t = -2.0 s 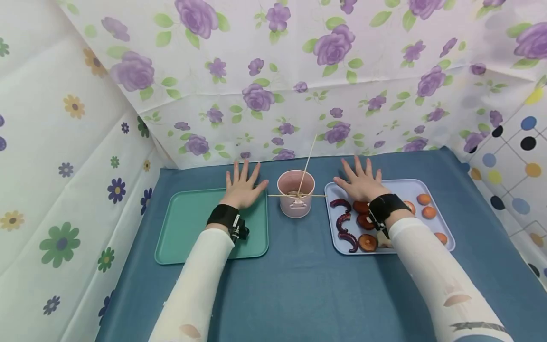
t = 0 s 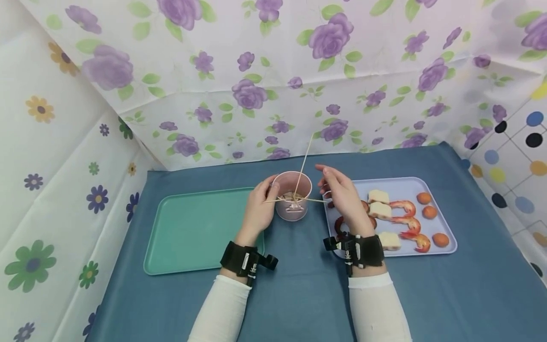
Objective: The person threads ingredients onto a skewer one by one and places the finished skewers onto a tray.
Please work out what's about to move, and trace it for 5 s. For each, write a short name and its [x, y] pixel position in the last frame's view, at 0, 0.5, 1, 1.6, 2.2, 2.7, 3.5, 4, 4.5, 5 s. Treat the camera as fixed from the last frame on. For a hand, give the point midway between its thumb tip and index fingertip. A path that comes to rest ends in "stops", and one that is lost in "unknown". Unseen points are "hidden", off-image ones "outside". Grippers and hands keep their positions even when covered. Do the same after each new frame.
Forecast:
bamboo skewer: [303, 166] [303, 166] [301, 166] [302, 165] [303, 166] [307, 163] [332, 155] [337, 147] [316, 156] [312, 176]
left hand: [275, 179] [275, 180] [276, 180] [276, 180] [276, 180] [275, 181] [261, 171] [241, 164] [242, 165] [263, 185]
right hand: [316, 167] [304, 166] [298, 153] [293, 156] [295, 160] [300, 157] [338, 143] [344, 138] [323, 147] [314, 171]

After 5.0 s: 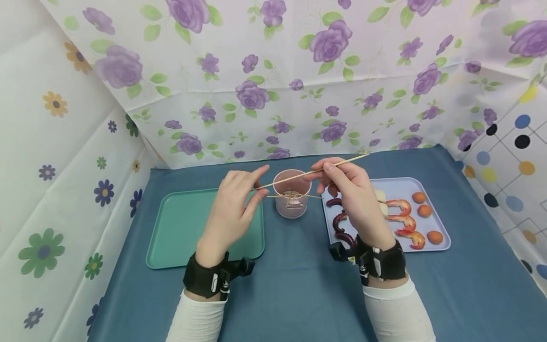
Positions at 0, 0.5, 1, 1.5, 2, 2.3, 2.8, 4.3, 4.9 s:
bamboo skewer: [312, 172] [311, 183] [305, 188] [309, 191] [308, 197] [310, 204] [311, 214] stops
dark red octopus tentacle: hidden hidden hidden [348, 240] [348, 240] [348, 240] [349, 241] [351, 202] [351, 204]
left hand: [265, 180] [268, 194] [262, 204] [265, 210] [264, 216] [268, 219] [272, 224] [267, 223] [267, 225]
right hand: [314, 167] [312, 178] [315, 185] [346, 179] [345, 208] [341, 232] [340, 237] [346, 200] [346, 204]

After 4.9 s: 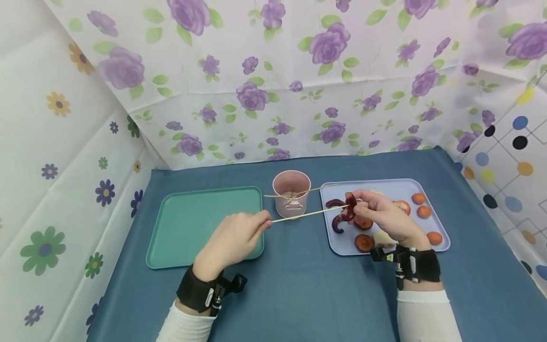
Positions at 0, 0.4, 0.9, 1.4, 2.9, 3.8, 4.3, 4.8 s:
bamboo skewer: [310, 214] [313, 213] [318, 211] [325, 211] [329, 214] [331, 215] stops
dark red octopus tentacle: [350, 204] [346, 204] [338, 206] [322, 215] [312, 225] stops
left hand: [267, 225] [269, 226] [275, 226] [292, 231] [298, 232] stops
right hand: [345, 204] [339, 205] [332, 209] [316, 214] [320, 227] [335, 224] [331, 225] [330, 226]

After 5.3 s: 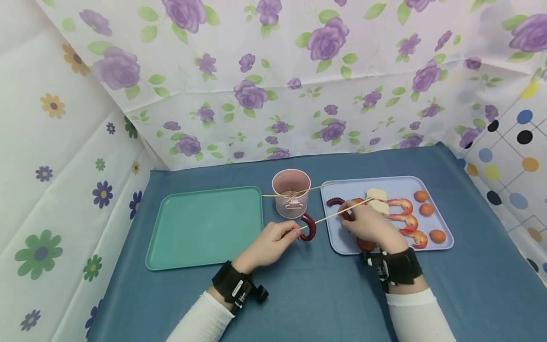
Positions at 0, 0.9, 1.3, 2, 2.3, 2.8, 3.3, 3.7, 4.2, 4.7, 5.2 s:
dark red octopus tentacle: [349, 215] [372, 189] [368, 190] [366, 192] [360, 194] [342, 208] [327, 217] stops
right hand: [336, 216] [364, 185] [362, 186] [359, 190] [353, 199] [336, 210] [320, 217] stops

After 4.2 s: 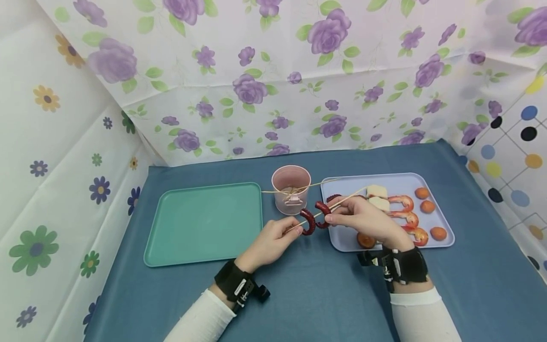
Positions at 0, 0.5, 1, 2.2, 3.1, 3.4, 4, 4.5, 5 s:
dark red octopus tentacle: [334, 198] [334, 198] [334, 198] [334, 198] [334, 204] [338, 199] [355, 183] [370, 177] [368, 181]
right hand: [322, 217] [320, 215] [319, 219] [329, 203] [331, 206] [332, 199] [346, 182] [365, 175] [360, 175]

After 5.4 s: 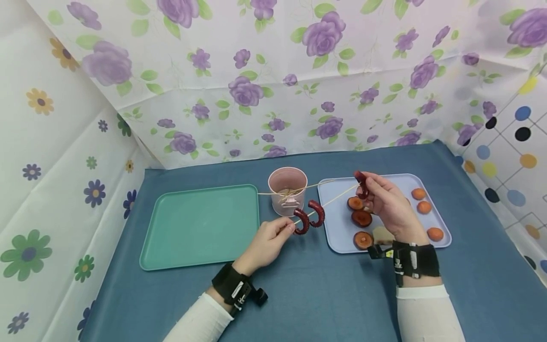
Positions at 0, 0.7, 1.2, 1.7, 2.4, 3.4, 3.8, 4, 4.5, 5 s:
bamboo skewer: [326, 205] [327, 207] [327, 208] [328, 211] [333, 219] [327, 210] stops
dark red octopus tentacle: [320, 212] [322, 214] [321, 216] [317, 219] [317, 227] [319, 216] stops
dark red octopus tentacle: [362, 183] [355, 191] [349, 197] [350, 202] [352, 210] [339, 204] stops
right hand: [356, 177] [347, 193] [342, 201] [343, 206] [324, 216] [316, 216] stops

